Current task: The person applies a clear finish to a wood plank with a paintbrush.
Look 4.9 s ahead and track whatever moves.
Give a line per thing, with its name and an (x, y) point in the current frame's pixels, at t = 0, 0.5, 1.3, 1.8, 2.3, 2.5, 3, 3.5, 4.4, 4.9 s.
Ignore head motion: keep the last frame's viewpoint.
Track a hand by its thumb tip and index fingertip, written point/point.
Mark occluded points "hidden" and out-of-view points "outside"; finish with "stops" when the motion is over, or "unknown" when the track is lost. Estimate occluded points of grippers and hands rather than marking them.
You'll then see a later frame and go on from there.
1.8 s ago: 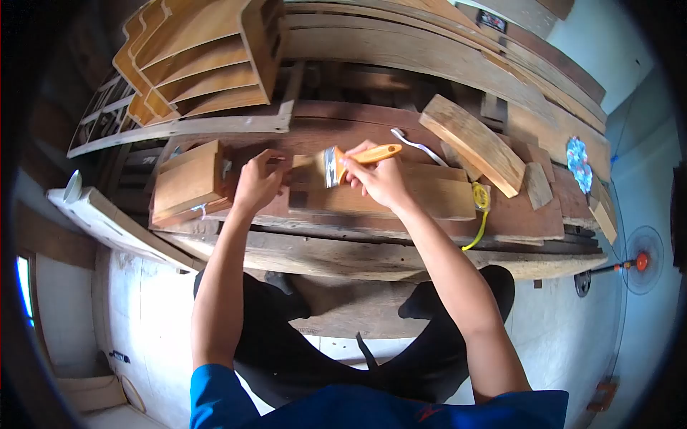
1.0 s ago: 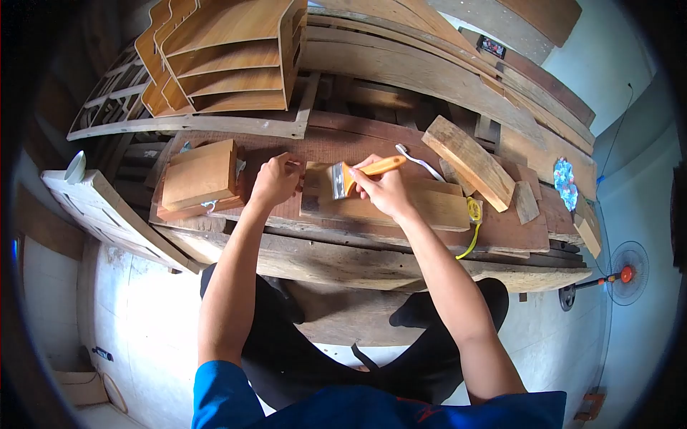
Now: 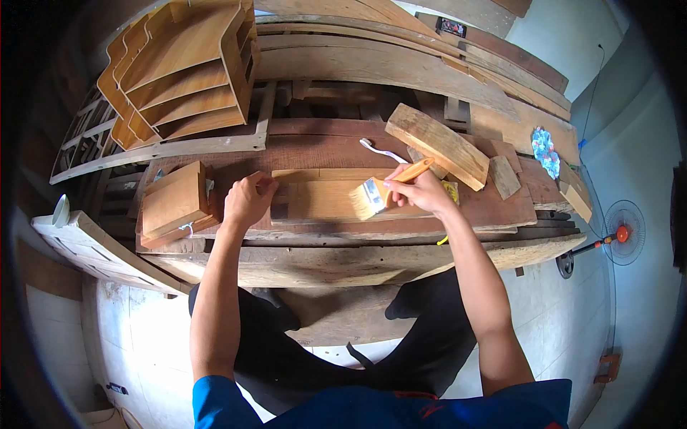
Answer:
orange-handled paintbrush: (388, 189) (444, 184) (373, 176) (337, 174) (402, 164) (299, 162) (461, 176) (282, 183) (281, 190) (463, 193)
left hand: (274, 183)/(269, 181) (275, 185)/(269, 182) (276, 183)/(271, 182) (256, 178)/(264, 172) (261, 176)/(266, 176) (246, 171)/(259, 174) (253, 170)/(265, 177) (245, 168)/(258, 177) (250, 171)/(261, 174) (258, 170)/(267, 173)
right hand: (386, 183)/(389, 186) (442, 180)/(444, 181) (360, 177)/(368, 187) (329, 165)/(334, 171) (394, 165)/(404, 175) (287, 161)/(295, 175) (455, 165)/(456, 180) (271, 176)/(279, 186) (273, 185)/(278, 189) (451, 187)/(458, 197)

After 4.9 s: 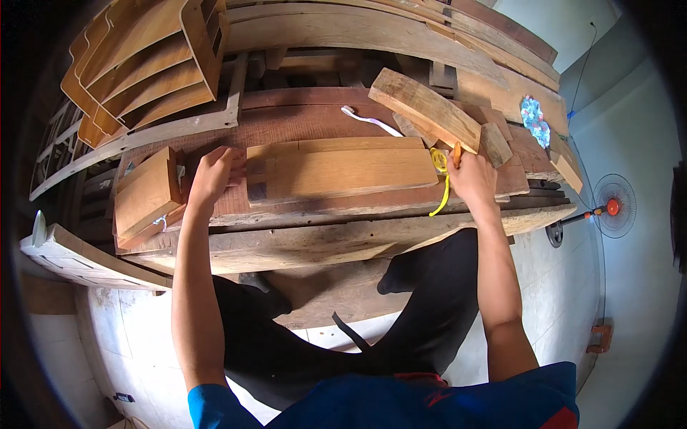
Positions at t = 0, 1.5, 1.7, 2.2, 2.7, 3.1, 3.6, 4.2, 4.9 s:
orange-handled paintbrush: (456, 161) (450, 148) (452, 150) (455, 156) (455, 155) (446, 149) (436, 158) (428, 154) (421, 154)
left hand: (230, 149)/(241, 151) (249, 157)/(243, 158) (249, 156)/(242, 156) (246, 158)/(239, 157) (250, 158)/(243, 158) (248, 158)/(241, 158) (255, 161)/(242, 156) (265, 207)/(263, 154) (263, 207)/(262, 155)
right hand: (444, 156)/(451, 165) (442, 135)/(440, 146) (444, 139)/(442, 148) (452, 144)/(446, 144) (456, 144)/(447, 145) (446, 144)/(439, 141) (435, 151)/(427, 148) (426, 149)/(418, 145) (416, 157)/(410, 151)

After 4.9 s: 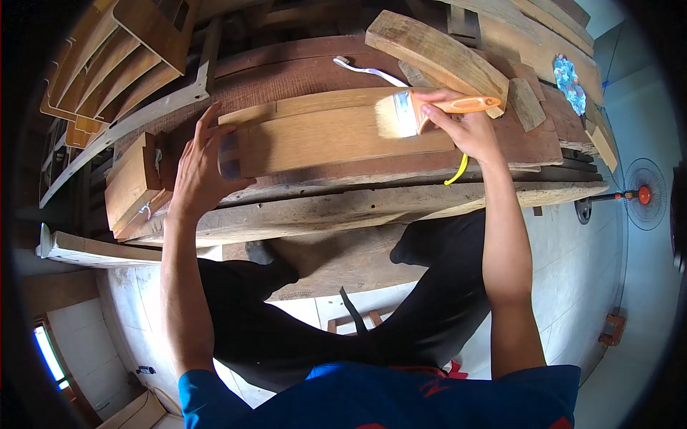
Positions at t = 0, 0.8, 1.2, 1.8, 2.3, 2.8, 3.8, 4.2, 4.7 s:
orange-handled paintbrush: (428, 110) (399, 115) (401, 117) (380, 133) (348, 123) (299, 146) (259, 148) (258, 146) (320, 124)
right hand: (422, 114)/(414, 106) (392, 118)/(383, 104) (392, 121)/(382, 105) (378, 126)/(370, 112) (336, 131)/(327, 120) (294, 155)/(286, 143) (261, 152)/(254, 141) (262, 152)/(257, 141) (325, 137)/(317, 135)

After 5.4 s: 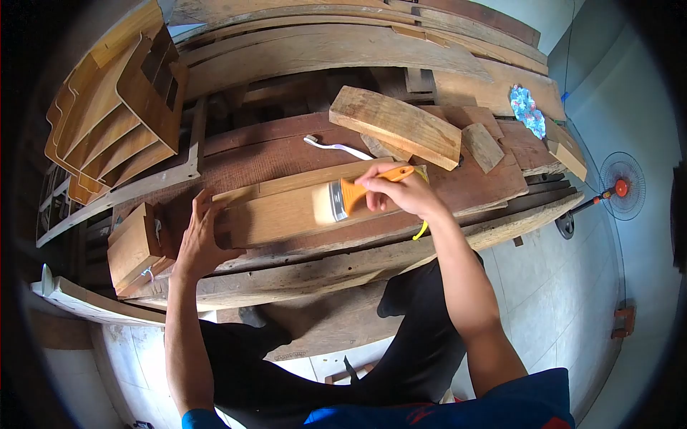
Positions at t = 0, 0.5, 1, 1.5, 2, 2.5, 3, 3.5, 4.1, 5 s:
orange-handled paintbrush: (356, 193) (388, 177) (421, 173) (336, 200) (268, 217) (234, 204) (227, 179) (222, 174) (218, 193) (199, 205)
long light wood plank with a dark corner patch: (310, 204) (310, 204) (310, 204) (310, 204) (310, 204) (310, 204) (310, 204) (310, 204) (300, 203) (299, 216)
left hand: (238, 254)/(222, 203) (238, 255)/(215, 202) (228, 254)/(213, 209) (207, 219)/(210, 210) (206, 218)/(209, 210) (200, 218)/(208, 210) (204, 216)/(209, 205) (210, 200)/(216, 191) (203, 202)/(192, 194) (190, 211)/(192, 192)
right hand: (365, 179)/(359, 185) (397, 161)/(390, 173) (430, 152)/(425, 161) (344, 191)/(345, 198) (272, 205)/(276, 210) (232, 201)/(239, 207) (220, 165)/(228, 171) (216, 163)/(228, 170) (230, 201)/(226, 188) (196, 207)/(201, 197)

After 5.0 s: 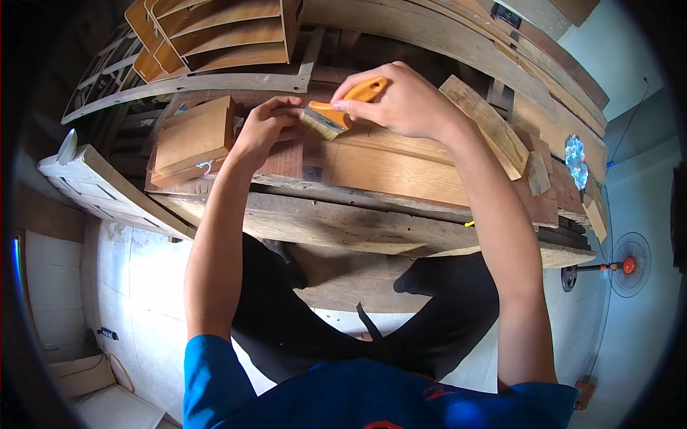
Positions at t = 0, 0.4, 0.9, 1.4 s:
orange-handled paintbrush: (339, 110) (481, 158) (408, 143) (511, 169)
left hand: (291, 119)/(299, 103) (295, 117)/(299, 102) (299, 120)/(295, 112) (302, 119)/(286, 116)
right hand: (341, 110)/(340, 105) (490, 161)/(487, 154) (405, 137)/(400, 133) (518, 167)/(515, 167)

